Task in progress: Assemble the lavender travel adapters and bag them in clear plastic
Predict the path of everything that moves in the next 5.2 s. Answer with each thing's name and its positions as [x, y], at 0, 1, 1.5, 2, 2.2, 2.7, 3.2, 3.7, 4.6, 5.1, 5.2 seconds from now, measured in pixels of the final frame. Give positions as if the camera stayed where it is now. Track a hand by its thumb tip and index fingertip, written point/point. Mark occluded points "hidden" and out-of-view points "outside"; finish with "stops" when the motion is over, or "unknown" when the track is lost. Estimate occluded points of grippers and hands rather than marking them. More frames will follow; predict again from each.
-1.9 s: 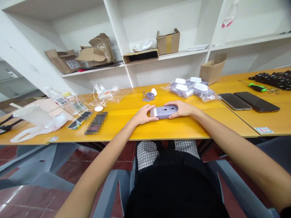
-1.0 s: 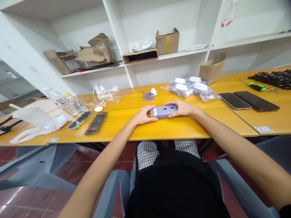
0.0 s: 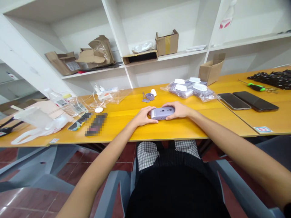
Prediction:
left hand: [159, 123]/[158, 108] [159, 122]/[158, 108] [147, 109]/[147, 105] [149, 110]/[148, 106] [149, 110]/[148, 106] [149, 110]/[148, 106] [146, 104]/[146, 98] [144, 100]/[144, 99] [143, 98]/[141, 98] [149, 101]/[148, 100] [151, 103]/[150, 102]

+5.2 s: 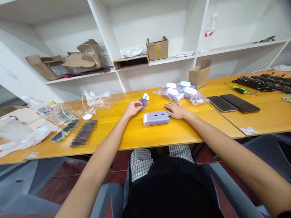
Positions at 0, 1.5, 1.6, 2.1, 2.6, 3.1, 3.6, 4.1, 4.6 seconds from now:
lavender oval end cap: [144, 102] [154, 103] stops
small flat lavender plate: [142, 108] [153, 112] [153, 111] [152, 112] [152, 111] [155, 110] [157, 113] stops
left hand: [144, 108]/[143, 107] [155, 110]/[153, 109] [156, 112]/[155, 109] [148, 113]/[151, 106] [151, 114]/[152, 110] [155, 112]/[156, 109] [158, 118]/[158, 111] [155, 116]/[156, 109] [156, 116]/[156, 109]
right hand: [166, 112]/[163, 107] [157, 108]/[155, 107] [156, 108]/[155, 106] [158, 105]/[159, 104] [158, 108]/[162, 105] [158, 108]/[161, 106] [159, 111]/[159, 107] [159, 113]/[157, 110] [159, 111]/[157, 109]

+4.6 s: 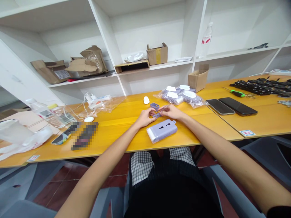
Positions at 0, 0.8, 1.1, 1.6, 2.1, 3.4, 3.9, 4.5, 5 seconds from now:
right hand: [160, 114]/[158, 112] [159, 115]/[159, 113] [159, 115]/[159, 112] [159, 115]/[159, 112] [159, 112]/[161, 112] [159, 111]/[167, 114] [160, 117]/[159, 114] stops

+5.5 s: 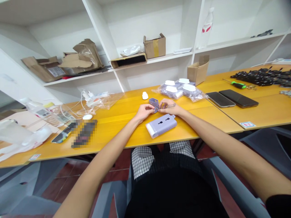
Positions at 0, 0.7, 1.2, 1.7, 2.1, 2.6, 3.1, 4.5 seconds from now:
metal coil spring: [170, 106] [170, 105] [169, 105] [168, 107] [167, 107] [167, 108] stops

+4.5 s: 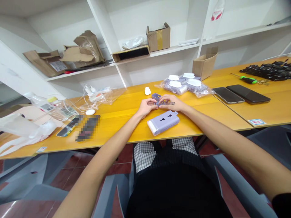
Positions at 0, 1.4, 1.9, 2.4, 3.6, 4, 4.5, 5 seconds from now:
lavender oval end cap: [156, 96] [156, 96] [156, 96] [156, 96] [160, 98] [165, 91] stops
small flat lavender plate: [158, 104] [160, 106] [160, 105] [159, 107] [156, 109] [152, 111] stops
metal coil spring: [168, 103] [164, 104] hidden hidden hidden [156, 99] stops
left hand: [159, 107]/[157, 103] [159, 106]/[155, 102] [159, 106]/[155, 103] [156, 106]/[155, 100] [157, 102]/[155, 103] [155, 103]/[156, 105] stops
right hand: [159, 108]/[159, 105] [163, 107]/[161, 104] [162, 106]/[161, 103] [162, 105]/[164, 104] [162, 104]/[164, 101] [169, 96]/[167, 90] [169, 95]/[163, 89] [169, 94]/[162, 89]

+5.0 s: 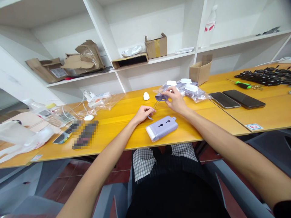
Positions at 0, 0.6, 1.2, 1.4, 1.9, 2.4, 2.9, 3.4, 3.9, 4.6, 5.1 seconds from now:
lavender oval end cap: [162, 97] [161, 98] [161, 99] [160, 100] [162, 100] [161, 102] [160, 104] [160, 105] [160, 106] [159, 104] [163, 100]
right hand: [167, 99]/[160, 95] [168, 102]/[160, 97] [167, 105]/[160, 99] [165, 103]/[163, 100] [162, 103]/[162, 95] [162, 106]/[161, 99] [160, 109]/[161, 101] [160, 110]/[161, 102] [160, 111]/[161, 103] [157, 111]/[158, 102] [162, 101]/[163, 98]

